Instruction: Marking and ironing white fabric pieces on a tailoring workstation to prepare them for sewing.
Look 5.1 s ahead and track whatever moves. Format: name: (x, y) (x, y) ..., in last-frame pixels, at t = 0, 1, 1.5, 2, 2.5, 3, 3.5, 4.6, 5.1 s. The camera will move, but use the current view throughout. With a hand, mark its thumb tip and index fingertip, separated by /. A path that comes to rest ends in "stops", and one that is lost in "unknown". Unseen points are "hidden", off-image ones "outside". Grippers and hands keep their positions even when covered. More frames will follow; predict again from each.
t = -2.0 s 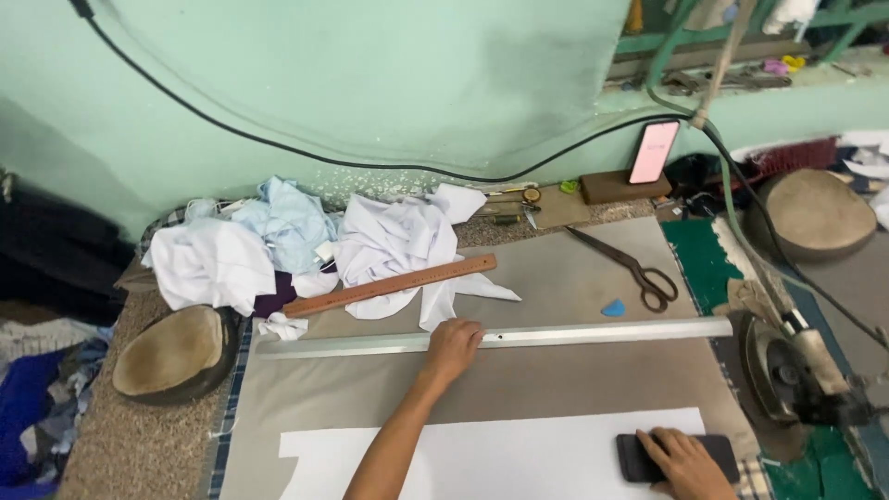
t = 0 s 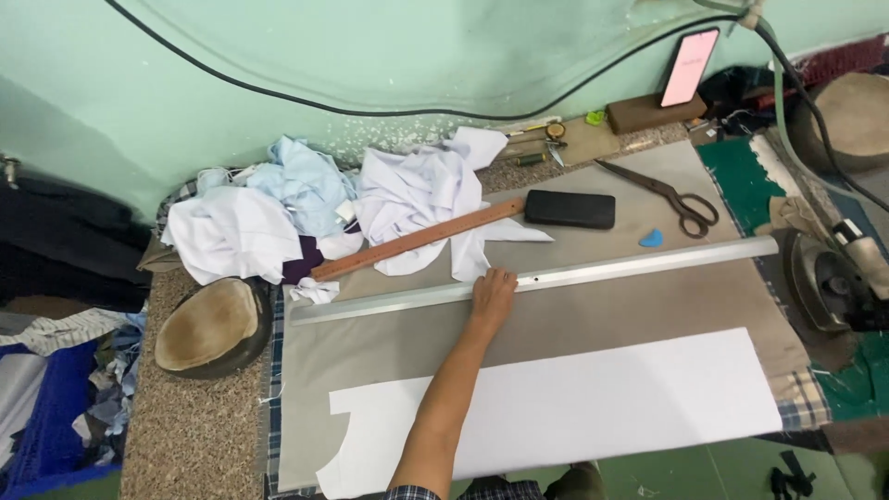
long silver metal ruler: (533, 281) (496, 391) (513, 379) (521, 353) (518, 338) stops
left hand: (514, 283)/(511, 280) (470, 396)/(467, 396) (483, 386)/(482, 387) (494, 359)/(492, 358) (495, 340)/(492, 338) (470, 361)/(448, 339) (436, 349)/(435, 373) (458, 373)/(433, 350) (461, 377)/(436, 355)
right hand: (686, 492)/(700, 476) (658, 397)/(658, 372) (665, 391)/(668, 359) (667, 365)/(674, 333) (656, 348)/(658, 322) (658, 348)/(665, 315) (648, 341)/(655, 309) (638, 348)/(645, 320) (638, 352)/(649, 322)

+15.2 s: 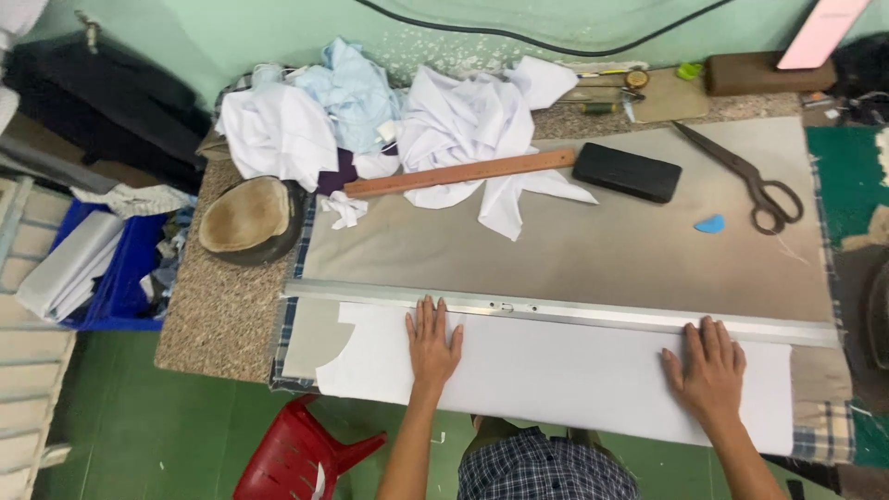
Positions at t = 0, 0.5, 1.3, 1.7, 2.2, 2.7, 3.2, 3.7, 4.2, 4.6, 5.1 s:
long silver metal ruler: (533, 308) (532, 309) (534, 309) (537, 309) (531, 309) (518, 299) (527, 299) (532, 301) (533, 299) (499, 315) (501, 347)
left hand: (460, 326)/(441, 299) (519, 316)/(502, 312) (510, 312)/(503, 315) (510, 308)/(503, 312) (485, 321)/(472, 292) (486, 320)/(472, 287) (485, 322)/(473, 286) (517, 306)/(504, 293) (499, 293)/(495, 300) (457, 317)/(458, 314) (457, 345)/(459, 346)
right hand: (664, 356)/(690, 323) (676, 355)/(700, 328) (681, 352)/(702, 327) (687, 356)/(711, 325) (567, 321)/(566, 309) (515, 310)/(514, 300) (524, 305)/(524, 294) (635, 330)/(644, 310) (636, 330)/(649, 309) (641, 356)/(666, 324) (653, 390)/(677, 364)

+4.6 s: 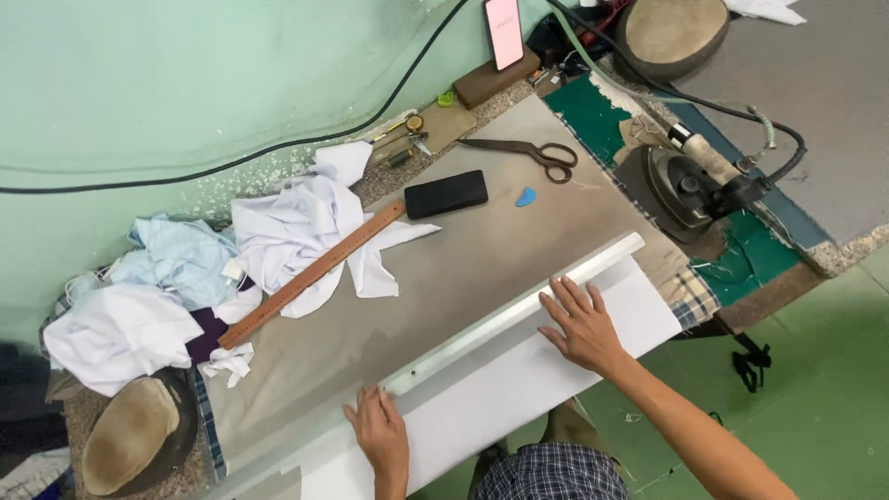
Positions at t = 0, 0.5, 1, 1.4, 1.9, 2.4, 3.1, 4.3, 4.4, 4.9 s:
long silver metal ruler: (415, 372) (436, 398) (459, 373) (457, 368) (455, 369) (452, 369) (450, 371) (452, 367) (449, 365) (448, 373)
left hand: (383, 397)/(384, 395) (399, 422)/(402, 422) (424, 395)/(425, 394) (425, 388)/(425, 388) (415, 412)/(385, 398) (408, 424)/(373, 408) (406, 424)/(371, 411) stops
right hand: (541, 329)/(539, 293) (566, 350)/(568, 318) (593, 324)/(587, 296) (586, 319)/(579, 292) (580, 323)/(584, 289) (576, 323)/(584, 289) (582, 329)/(585, 292) (571, 325)/(576, 288) stops

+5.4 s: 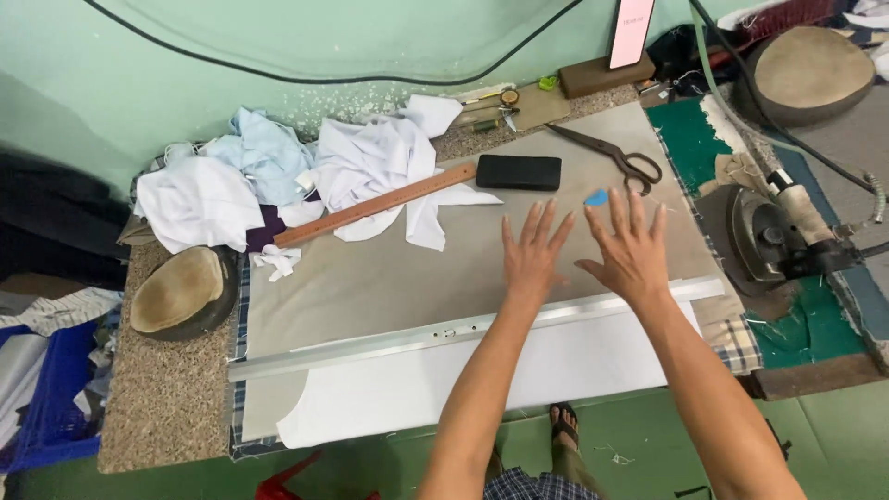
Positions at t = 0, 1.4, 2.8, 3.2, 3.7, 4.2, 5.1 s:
long silver metal ruler: (474, 329) (470, 328) (475, 311) (473, 310) (471, 311) (476, 310) (471, 327)
left hand: (565, 282)/(576, 214) (401, 362)/(373, 342) (318, 366)/(296, 355) (317, 368)/(294, 356) (453, 326)/(436, 322) (441, 318)/(448, 318) (443, 337)/(440, 336)
right hand: (579, 265)/(586, 211) (588, 339)/(598, 305) (579, 331)/(592, 299) (577, 332)/(591, 299) (576, 333)/(591, 299) (581, 332)/(593, 298) (604, 337)/(613, 308)

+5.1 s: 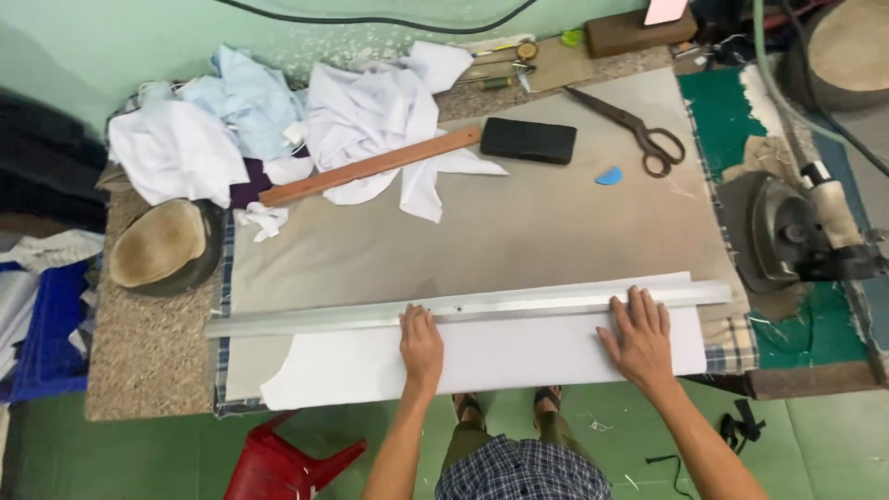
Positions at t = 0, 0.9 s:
left hand: (430, 315)/(428, 314) (387, 336)/(360, 316)

